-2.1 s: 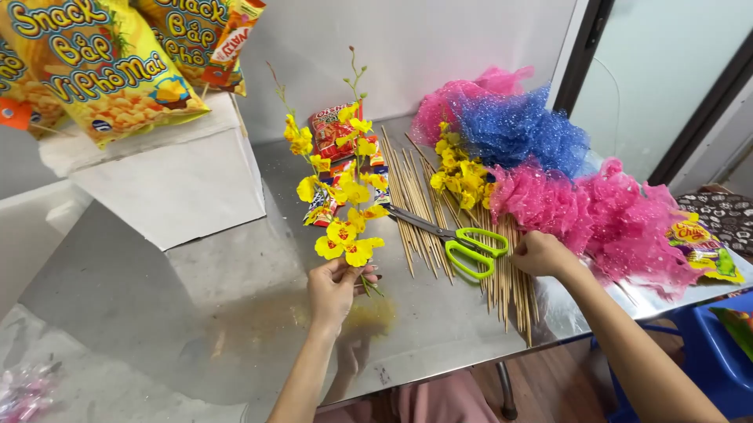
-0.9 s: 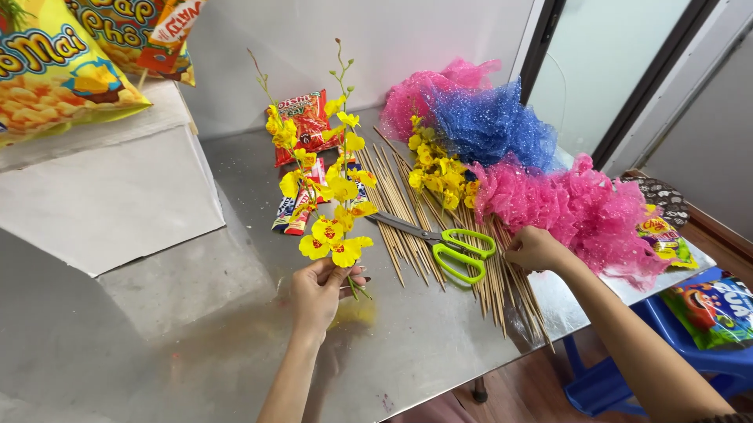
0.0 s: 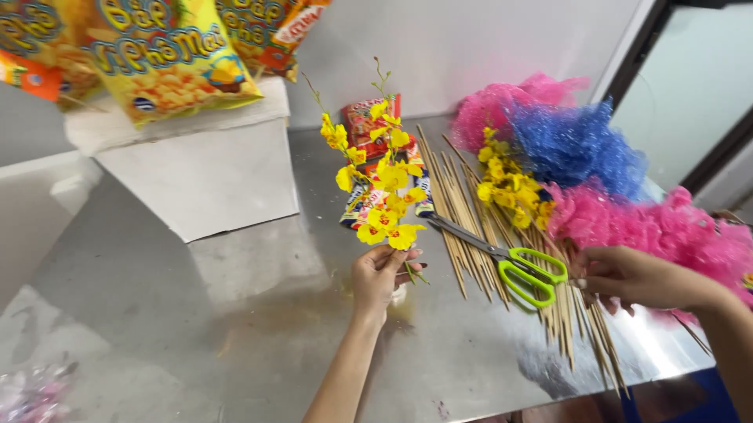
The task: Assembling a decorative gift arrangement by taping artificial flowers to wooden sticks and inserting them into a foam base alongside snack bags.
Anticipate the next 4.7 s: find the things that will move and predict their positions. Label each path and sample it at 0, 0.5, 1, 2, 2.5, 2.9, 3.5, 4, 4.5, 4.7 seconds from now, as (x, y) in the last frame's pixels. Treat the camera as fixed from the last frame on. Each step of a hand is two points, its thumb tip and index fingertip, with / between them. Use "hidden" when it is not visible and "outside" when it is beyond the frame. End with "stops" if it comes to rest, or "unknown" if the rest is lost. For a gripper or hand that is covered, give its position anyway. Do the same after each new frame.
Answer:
yellow artificial orchid sprigs: (376, 172) (363, 165) (387, 151) (403, 154) (402, 156) (406, 157) (404, 159) (402, 161) (385, 164) (378, 163)
wooden skewer: (594, 311) (419, 261) (435, 241) (435, 248) (433, 250) (435, 253) (432, 259) (431, 261) (427, 263) (425, 263)
left hand: (406, 248)/(410, 247) (394, 236)/(399, 234) (407, 218)/(413, 218) (417, 222)/(422, 222) (416, 224)/(423, 225) (418, 226)/(424, 225) (422, 228)/(425, 222) (424, 230)/(427, 227) (410, 229)/(415, 229) (405, 229)/(411, 226)
right hand: (581, 283)/(575, 288) (416, 254)/(412, 258) (436, 239)/(431, 243) (432, 246)/(437, 255) (431, 251)/(432, 255) (432, 250)/(434, 257) (431, 258)/(446, 268) (431, 262)/(437, 269) (427, 258)/(436, 264) (427, 264)/(435, 257)

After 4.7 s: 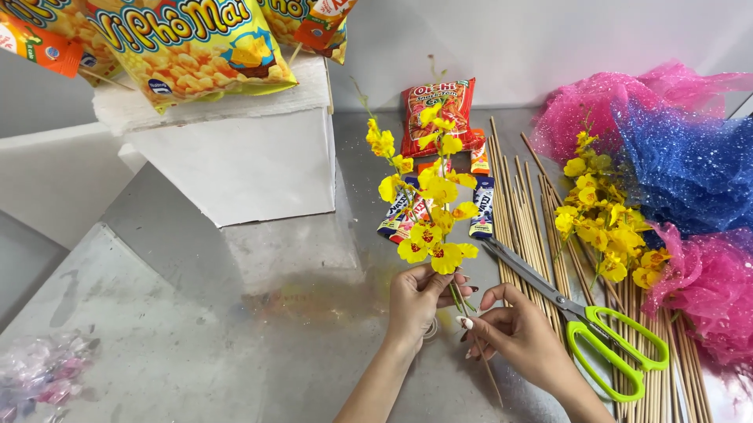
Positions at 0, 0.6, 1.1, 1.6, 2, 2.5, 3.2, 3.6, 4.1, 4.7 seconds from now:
yellow artificial orchid sprigs: (429, 182) (430, 181) (437, 185) (426, 186) (421, 188) (412, 185) (415, 176) (434, 190) (428, 190) (424, 190)
wooden skewer: (469, 320) (461, 329) (462, 335) (456, 334) (449, 333) (417, 334) (426, 342) (439, 345) (441, 348) (441, 339)
roll of clear tape: (431, 328) (431, 328) (431, 328) (431, 328) (431, 328) (420, 326) (469, 299) (464, 304) stops
left hand: (450, 271)/(459, 268) (452, 269)/(458, 271) (456, 275)/(462, 272) (445, 270)/(452, 269) (438, 269)/(447, 267) (417, 267)/(423, 265) (420, 276)/(433, 267) (432, 295)/(442, 290) (435, 298)/(443, 297) (438, 298)/(446, 298)
right hand: (471, 321)/(483, 313) (464, 337)/(471, 325) (481, 328)/(472, 327) (459, 338)/(454, 333) (464, 321)/(453, 319) (428, 352)/(421, 326) (488, 319)/(472, 308) (480, 329)/(464, 318) (475, 322)/(460, 313) (479, 312)/(467, 296)

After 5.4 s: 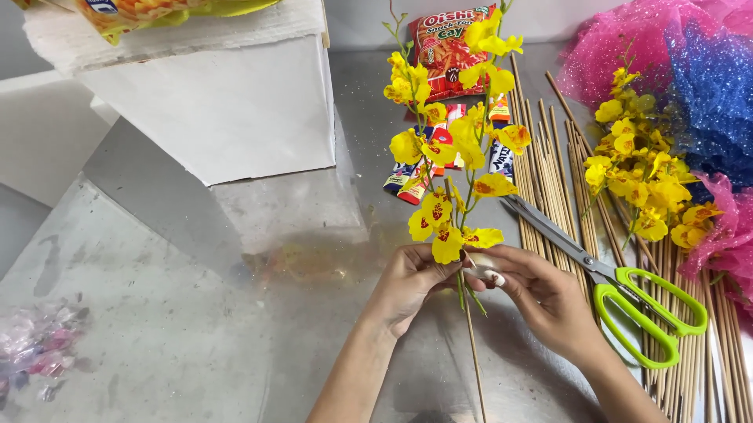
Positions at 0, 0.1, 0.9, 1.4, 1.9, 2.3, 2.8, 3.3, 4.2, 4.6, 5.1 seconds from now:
yellow artificial orchid sprigs: (451, 139) (445, 138) (450, 143) (449, 149) (422, 154) (435, 152) (461, 162) (438, 165) (457, 174) (450, 173) (449, 175)
wooden skewer: (467, 309) (467, 306) (470, 301) (473, 303) (471, 299) (473, 306) (485, 312) (480, 312) stops
roll of clear tape: (482, 266) (484, 262) (485, 262) (483, 263) (474, 253) (505, 256) (496, 272) (485, 261) (493, 278) (490, 272) (487, 266)
left hand: (463, 261)/(474, 257) (461, 260)/(474, 251) (465, 258)/(475, 254) (473, 258)/(479, 254) (464, 246)/(470, 242) (463, 250)/(471, 249) (476, 263)/(484, 265) (462, 252)/(471, 254) (474, 272)/(482, 263) (471, 270)/(478, 259) (465, 262)/(475, 258)
right hand: (500, 283)/(489, 250) (505, 276)/(497, 248) (497, 278)/(493, 250) (496, 271)/(487, 249) (496, 281)/(496, 241) (524, 258)/(510, 230) (506, 268)/(495, 242) (519, 268)/(498, 233) (511, 265)/(487, 249) (528, 253)/(512, 249) (524, 253)/(496, 237)

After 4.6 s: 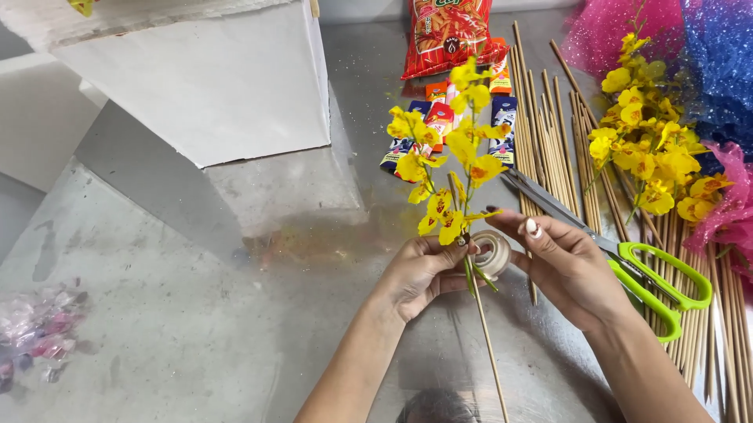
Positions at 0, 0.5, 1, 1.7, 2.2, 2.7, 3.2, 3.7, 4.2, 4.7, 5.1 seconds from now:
yellow artificial orchid sprigs: (447, 150) (446, 152) (455, 156) (461, 151) (439, 145) (436, 152) (441, 155) (430, 158) (434, 140) (483, 157) (524, 176)
wooden skewer: (478, 298) (476, 298) (479, 299) (480, 303) (474, 296) (472, 297) (477, 298) (482, 294) (478, 289) (433, 288) (422, 295)
roll of clear tape: (488, 253) (485, 246) (491, 254) (491, 263) (480, 243) (477, 239) (483, 244) (480, 238) (489, 236) (463, 288) (454, 294)
left hand: (469, 251)/(476, 240) (462, 243)/(473, 238) (471, 250)/(482, 243) (476, 255)/(483, 241) (459, 240)/(466, 232) (457, 232)/(464, 233) (462, 236)/(470, 235) (458, 234)/(464, 230) (466, 238)/(469, 225) (457, 235)/(455, 246) (459, 253)/(464, 254)
right hand: (528, 232)/(511, 229) (523, 232)/(495, 216) (515, 244)/(498, 233) (509, 255)/(512, 262) (535, 235)/(532, 230) (510, 235)/(499, 214) (509, 231)/(500, 225) (520, 241)/(519, 239) (532, 232)/(531, 229) (489, 275)/(481, 278) (483, 279)/(476, 282)

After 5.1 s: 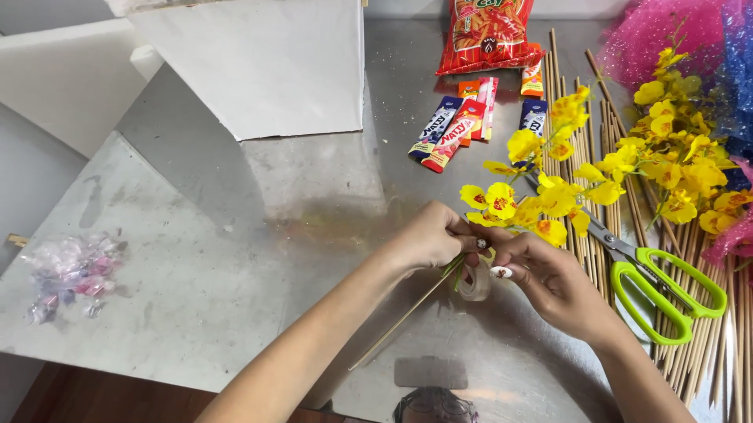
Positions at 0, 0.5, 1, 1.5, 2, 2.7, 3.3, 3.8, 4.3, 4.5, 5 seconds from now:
yellow artificial orchid sprigs: (555, 174) (553, 185) (567, 180) (574, 179) (594, 176) (595, 173) (606, 178) (611, 183) (612, 181) (615, 179) (614, 153)
wooden skewer: (442, 280) (441, 283) (451, 281) (463, 279) (476, 272) (492, 278) (467, 306) (434, 344) (422, 356) (441, 327) (482, 265)
roll of clear tape: (475, 280) (485, 270) (497, 266) (500, 266) (511, 266) (517, 266) (515, 260) (521, 265) (515, 260) (513, 256) (507, 249)
left hand: (482, 245)/(486, 246) (480, 246)/(478, 251) (480, 252)/(484, 251) (489, 254)/(492, 244) (497, 250)/(495, 242) (514, 257)/(510, 254) (497, 253)/(486, 226) (493, 256)/(496, 229) (486, 256)/(496, 232) (490, 262)/(509, 239) (491, 241)/(471, 219)
right hand: (505, 268)/(498, 271) (503, 269)/(496, 269) (513, 251)/(504, 252) (509, 242)/(501, 239) (520, 234)/(512, 233) (525, 237)/(520, 236) (521, 235)/(520, 236) (518, 237)/(529, 222) (516, 237)/(532, 207) (517, 237)/(534, 207) (560, 233)/(542, 209)

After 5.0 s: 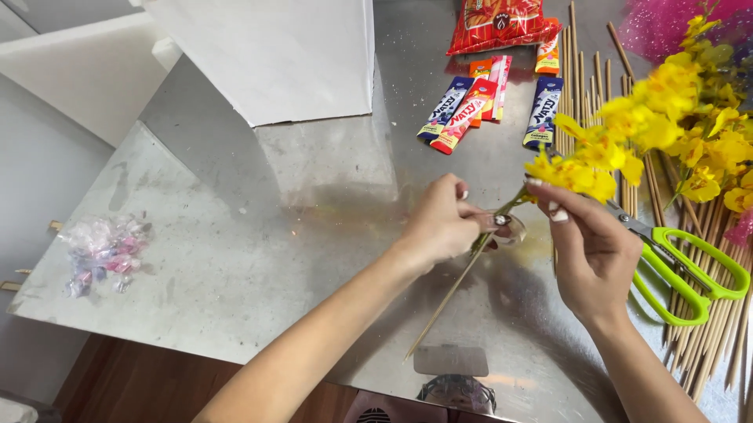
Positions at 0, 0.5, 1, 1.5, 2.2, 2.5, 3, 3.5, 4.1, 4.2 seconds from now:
yellow artificial orchid sprigs: (618, 129) (627, 121) (646, 121) (648, 130) (654, 120) (610, 90) (584, 105) (656, 113) (646, 103) (639, 105)
wooden skewer: (482, 248) (481, 249) (492, 261) (496, 257) (510, 225) (503, 231) (505, 241) (529, 222) (515, 238) (519, 237)
roll of clear tape: (508, 231) (509, 234) (506, 242) (513, 241) (521, 240) (524, 235) (534, 235) (543, 235) (537, 229) (537, 228)
left hand: (491, 223)/(473, 202) (502, 227)/(458, 210) (520, 237)/(475, 220) (514, 242)/(496, 237) (498, 227)/(495, 258) (496, 222)/(500, 253) (511, 229)/(504, 260) (524, 217)/(531, 250) (523, 222)/(512, 250) (528, 223)/(513, 253)
right hand: (559, 213)/(541, 190) (513, 215)/(497, 200) (516, 230)/(497, 222) (515, 231)/(501, 232) (512, 210)/(517, 230) (512, 208)/(506, 215) (519, 218)/(507, 217) (541, 213)/(537, 213) (534, 210)/(513, 203) (536, 211)/(513, 207)

